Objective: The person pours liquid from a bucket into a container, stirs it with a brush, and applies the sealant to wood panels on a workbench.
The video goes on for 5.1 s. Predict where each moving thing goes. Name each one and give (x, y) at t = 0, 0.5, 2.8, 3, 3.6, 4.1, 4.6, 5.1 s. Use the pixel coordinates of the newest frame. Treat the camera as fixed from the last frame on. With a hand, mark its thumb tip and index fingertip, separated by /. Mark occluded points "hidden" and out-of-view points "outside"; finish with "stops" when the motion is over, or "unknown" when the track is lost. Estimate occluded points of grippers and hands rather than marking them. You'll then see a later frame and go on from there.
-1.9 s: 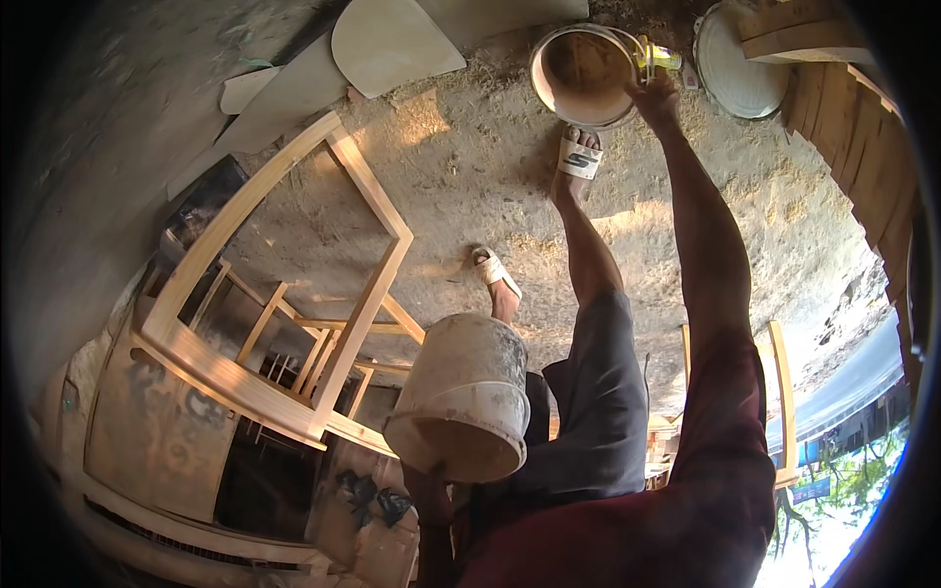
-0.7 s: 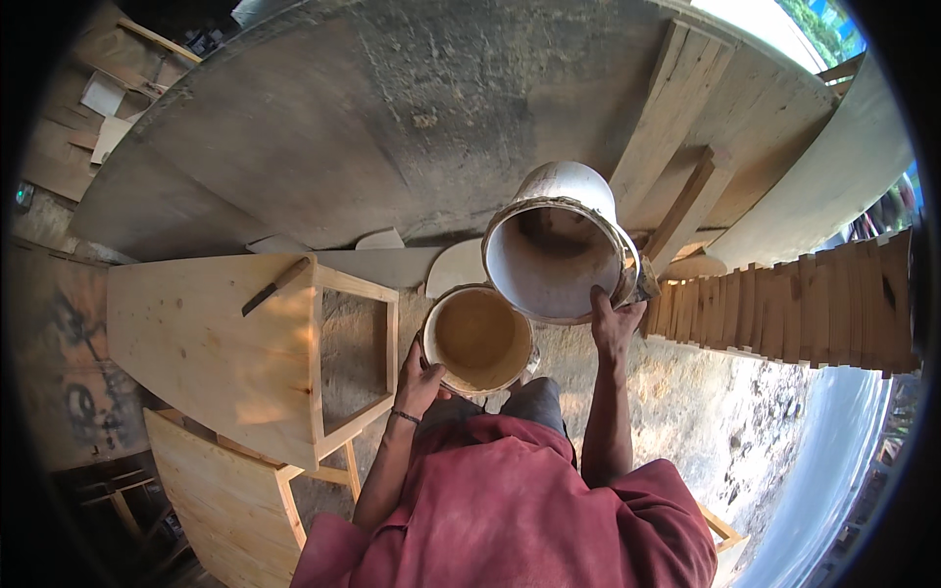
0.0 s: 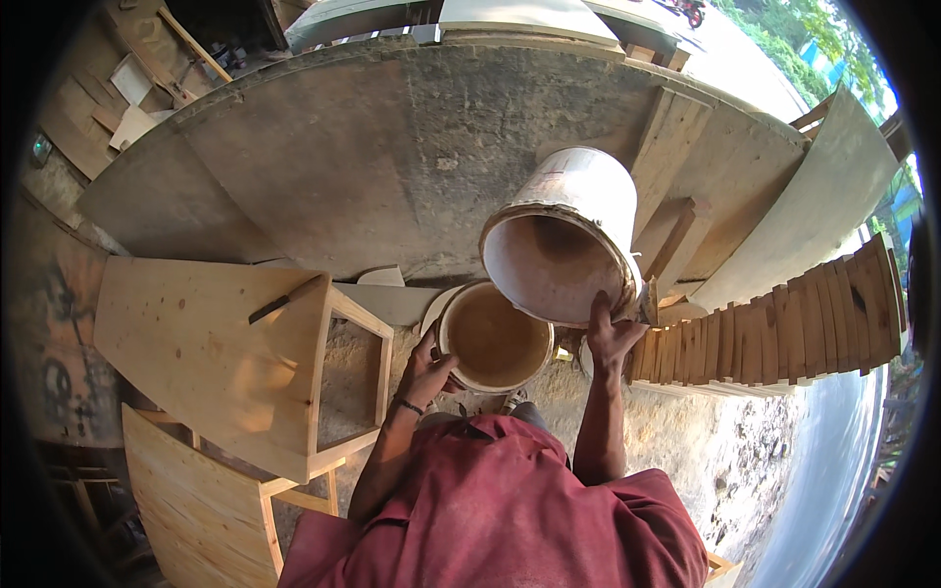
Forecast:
white bucket with handle and red markings: (563, 240) (561, 229) (552, 235) (551, 235) (545, 240) (544, 238) stops
small paint brush: (648, 304) (648, 312) (640, 333) (641, 337) (642, 332) (637, 334) stops
right hand: (603, 292)/(617, 277) (604, 290)/(616, 281) (595, 303)/(606, 310) (596, 305)/(608, 318) (594, 306)/(607, 299) (591, 305)/(603, 308) (591, 311)/(601, 319) (588, 311)/(603, 317)

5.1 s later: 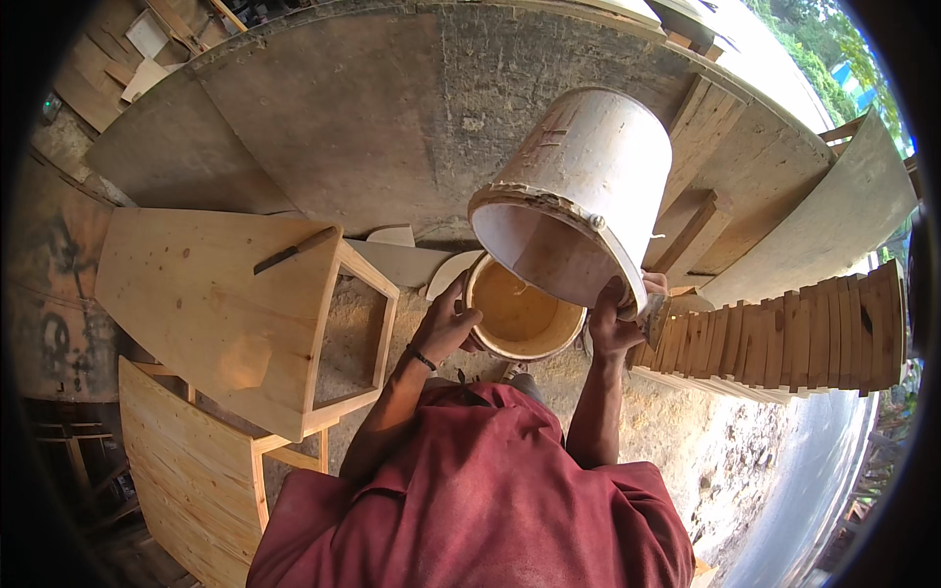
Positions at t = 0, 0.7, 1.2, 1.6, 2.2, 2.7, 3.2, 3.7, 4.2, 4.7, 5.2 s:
white bucket with tan sealant coating inside: (526, 306) (527, 306) (510, 316) (466, 354) (465, 404) (409, 429) (278, 369) (261, 354) (267, 355) stops
white bucket with handle and red markings: (572, 198) (576, 199) (599, 238) (566, 328) (547, 361) (536, 338) stops
small paint brush: (654, 316) (658, 319) (659, 283) (614, 313) (581, 333) (564, 343) (448, 334) (247, 365) (261, 343) (274, 324) hidden
left hand: (478, 315)/(473, 272) (482, 314)/(476, 272) (468, 326)/(467, 293) (440, 371)/(432, 351) (442, 430)/(428, 417) (389, 455)/(367, 436) (248, 413)/(226, 391) (220, 370)/(218, 363) (221, 370)/(224, 365) (130, 489)/(131, 486) outside
right hand: (613, 284)/(628, 291) (616, 284)/(633, 293) (626, 274)/(628, 270) (578, 339)/(578, 343) (556, 370)/(563, 377) (556, 351)/(555, 353) (448, 343)/(450, 339) (258, 363)/(246, 364) (280, 362)/(279, 363) stops

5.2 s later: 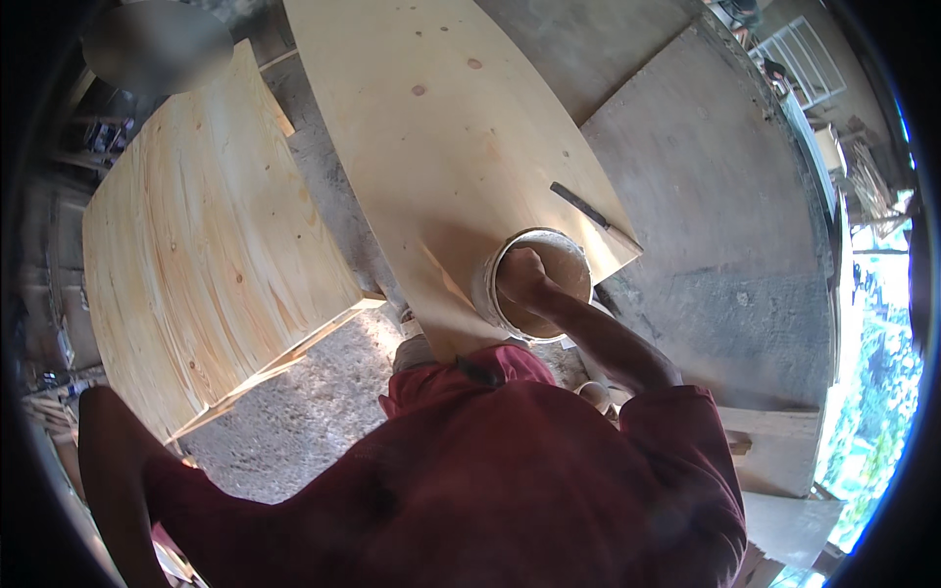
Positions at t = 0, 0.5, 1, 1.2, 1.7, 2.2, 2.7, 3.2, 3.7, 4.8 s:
left hand: outside outside (519, 219)/(514, 200) (509, 221)/(506, 210) (522, 229)/(526, 218) (513, 245)/(520, 234) (511, 247)/(517, 240) (513, 250)/(518, 243) (510, 246)/(506, 239) (506, 243)/(503, 242)
right hand: (505, 277)/(509, 278) (509, 287)/(513, 287) (513, 292)/(514, 292) (506, 294)/(509, 293) (527, 285)/(525, 279) (522, 293)/(520, 284) (528, 284)/(523, 275) (528, 277)/(529, 274) (522, 269)/(524, 269) (513, 272)/(518, 273)

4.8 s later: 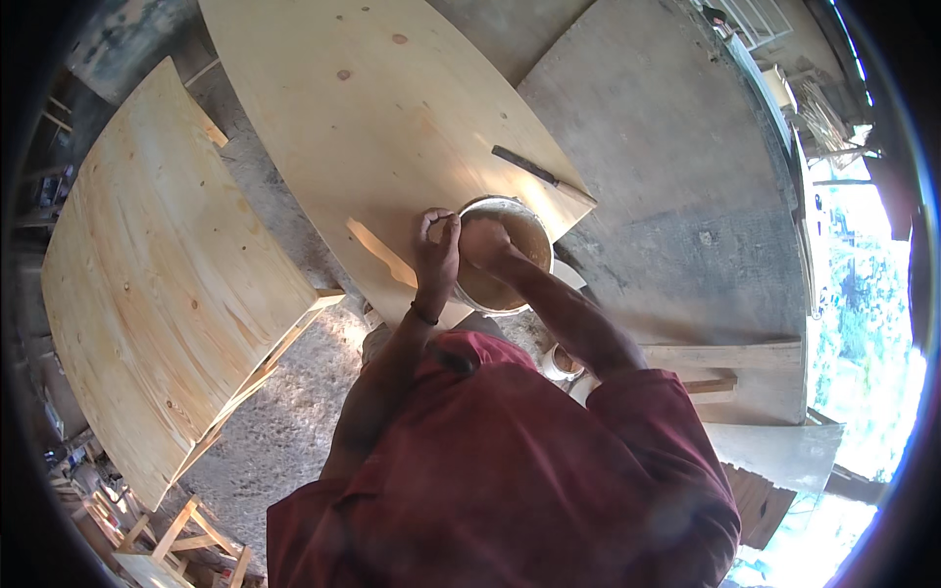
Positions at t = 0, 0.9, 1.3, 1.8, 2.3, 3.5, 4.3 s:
right hand: (466, 245)/(472, 245) (446, 262)/(452, 261) (448, 255)/(452, 254) (456, 261)/(458, 260) (468, 261)/(471, 260) (477, 254)/(484, 251) (483, 259)/(486, 256)

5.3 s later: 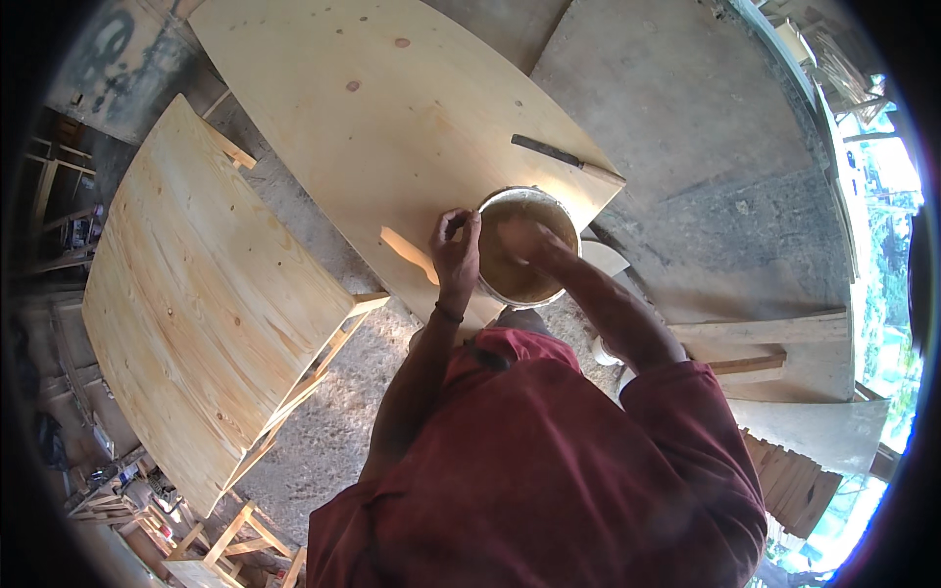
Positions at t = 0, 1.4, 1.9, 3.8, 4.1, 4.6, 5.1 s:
white bucket with tan sealant coating inside: (526, 247) (526, 247) (521, 246) (511, 258) stops
left hand: (473, 216)/(470, 216) (470, 215)/(467, 212) (465, 214)/(463, 213) (470, 287)/(464, 253) stops
right hand: (505, 241)/(507, 237) (489, 250)/(488, 249) (480, 246)/(484, 248) (496, 256)/(496, 247) (496, 259)/(498, 244) (494, 264)/(487, 255) (490, 257)/(491, 251)

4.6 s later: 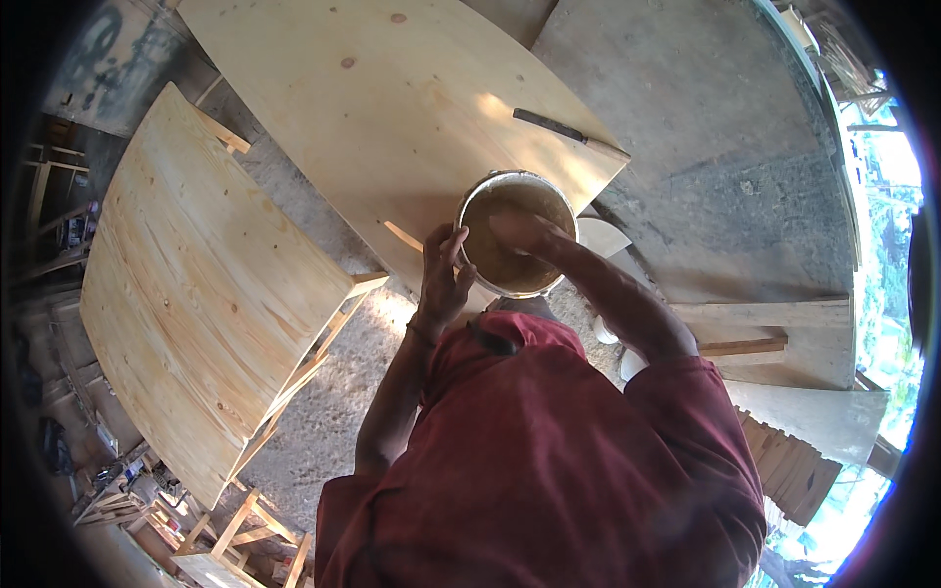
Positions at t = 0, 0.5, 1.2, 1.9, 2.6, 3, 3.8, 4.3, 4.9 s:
left hand: (474, 266)/(465, 229) (482, 263)/(469, 227) (480, 264)/(467, 227) (482, 265)/(469, 227) (510, 296)/(483, 263) (511, 297)/(497, 268) (499, 293)/(489, 262) stops
right hand: (500, 241)/(493, 232) (497, 234)/(497, 228) (503, 239)/(501, 238) (510, 232)/(506, 225) (513, 238)/(512, 232) (542, 232)/(538, 229) (575, 279)/(575, 247) (574, 285)/(578, 244) (584, 284)/(591, 244)

